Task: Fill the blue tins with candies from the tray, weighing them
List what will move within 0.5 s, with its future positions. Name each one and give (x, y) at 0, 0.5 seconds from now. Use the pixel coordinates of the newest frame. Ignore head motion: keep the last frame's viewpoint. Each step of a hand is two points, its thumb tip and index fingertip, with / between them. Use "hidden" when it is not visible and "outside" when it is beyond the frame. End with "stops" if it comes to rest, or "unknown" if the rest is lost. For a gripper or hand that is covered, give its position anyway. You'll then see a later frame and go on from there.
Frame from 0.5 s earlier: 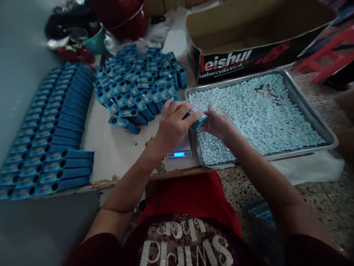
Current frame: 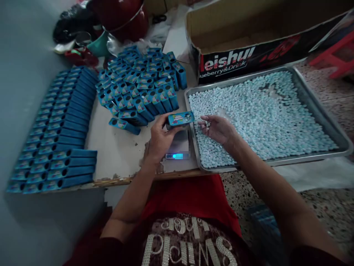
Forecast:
blue tin: (180, 120) (173, 137)
left hand: (182, 126)/(176, 117) (172, 148)/(157, 128)

